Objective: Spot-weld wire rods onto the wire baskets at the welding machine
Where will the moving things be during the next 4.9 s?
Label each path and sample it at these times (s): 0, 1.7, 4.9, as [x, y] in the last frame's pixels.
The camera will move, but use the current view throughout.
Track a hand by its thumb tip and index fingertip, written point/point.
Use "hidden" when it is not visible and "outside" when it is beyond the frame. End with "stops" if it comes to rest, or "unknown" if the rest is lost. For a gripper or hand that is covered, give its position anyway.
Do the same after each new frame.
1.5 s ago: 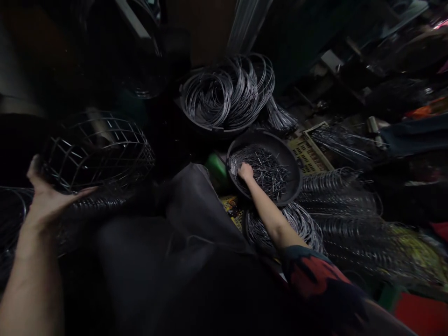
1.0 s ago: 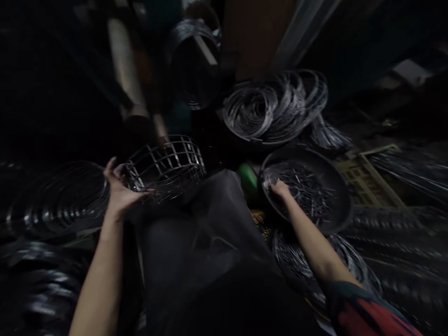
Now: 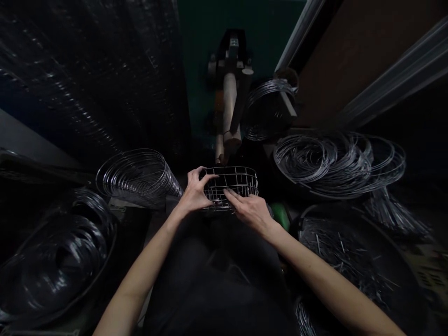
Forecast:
round wire basket: [228, 188] [223, 172] hidden
left hand: [219, 203]/[217, 177] [216, 180]/[214, 155] unknown
right hand: [235, 202]/[222, 192] [233, 174]/[228, 172] [269, 242]/[268, 238]

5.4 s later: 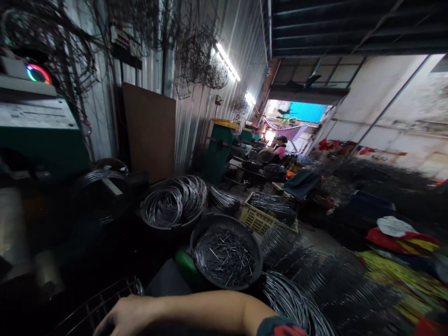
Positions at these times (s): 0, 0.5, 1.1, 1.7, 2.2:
round wire basket: hidden [87, 326] [76, 331] [71, 327] [72, 320]

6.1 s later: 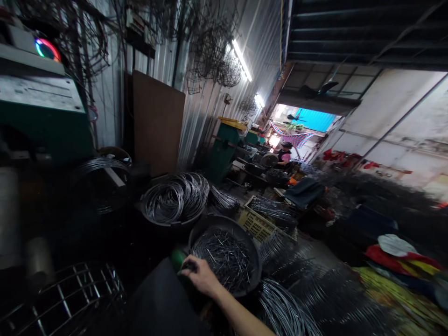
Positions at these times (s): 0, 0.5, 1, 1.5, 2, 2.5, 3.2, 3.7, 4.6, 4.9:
round wire basket: hidden [79, 331] outside outside outside [46, 334] [39, 335] [41, 316] [38, 313] [37, 309]
right hand: [181, 272]/[180, 268] [130, 331]/[131, 323] outside outside outside outside [67, 329]/outside [61, 309]/[52, 309] [117, 267]/[109, 274] [143, 309]/[142, 311]

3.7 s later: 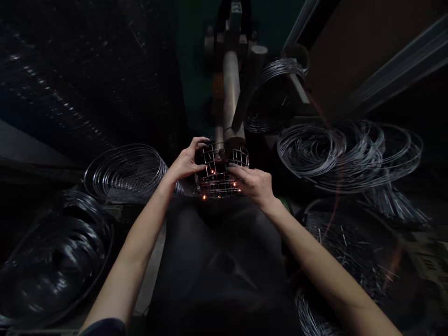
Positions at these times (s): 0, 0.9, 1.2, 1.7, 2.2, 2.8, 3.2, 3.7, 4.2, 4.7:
round wire basket: [223, 170] [219, 167] [218, 165] [221, 190] [226, 188] [224, 181] [223, 177] [218, 172] [214, 169] [214, 166]
short wire rod: hidden hidden hidden [224, 205] [223, 194] hidden hidden hidden hidden hidden
left hand: [208, 168]/[208, 141] [204, 177]/[191, 141] [205, 178]/[190, 144] [208, 205]/[210, 173] [221, 204]/[221, 178] [220, 195]/[220, 181] [219, 191]/[220, 177] [218, 180]/[216, 165] [219, 167]/[216, 146] [199, 140]/[201, 126]
right hand: [231, 175]/[226, 171] [271, 176]/[258, 175] [266, 216]/[260, 214] [230, 209]/[230, 209] [229, 203]/[222, 197] [235, 193]/[224, 188] [233, 189]/[223, 183] [230, 176]/[223, 171] [231, 161]/[231, 159] [234, 136]/[229, 136]

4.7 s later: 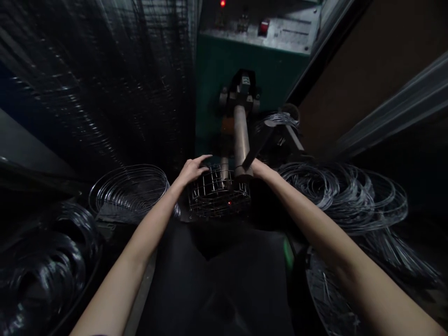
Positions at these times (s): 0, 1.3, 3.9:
round wire basket: [219, 191] [112, 185] [107, 215]
metal grid welding jig: [219, 198] [227, 218] hidden
left hand: [208, 166]/[211, 154] [117, 190]/[121, 188] outside/[96, 333]
right hand: [240, 166]/[235, 165] [244, 216]/[237, 213] unknown

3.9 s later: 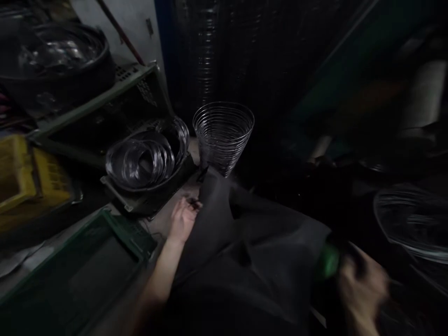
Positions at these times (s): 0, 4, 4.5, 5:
stack of wire baskets: [223, 149] [223, 103] [219, 101] [214, 99]
left hand: [187, 198]/[190, 194] [208, 97]/[205, 96] unknown

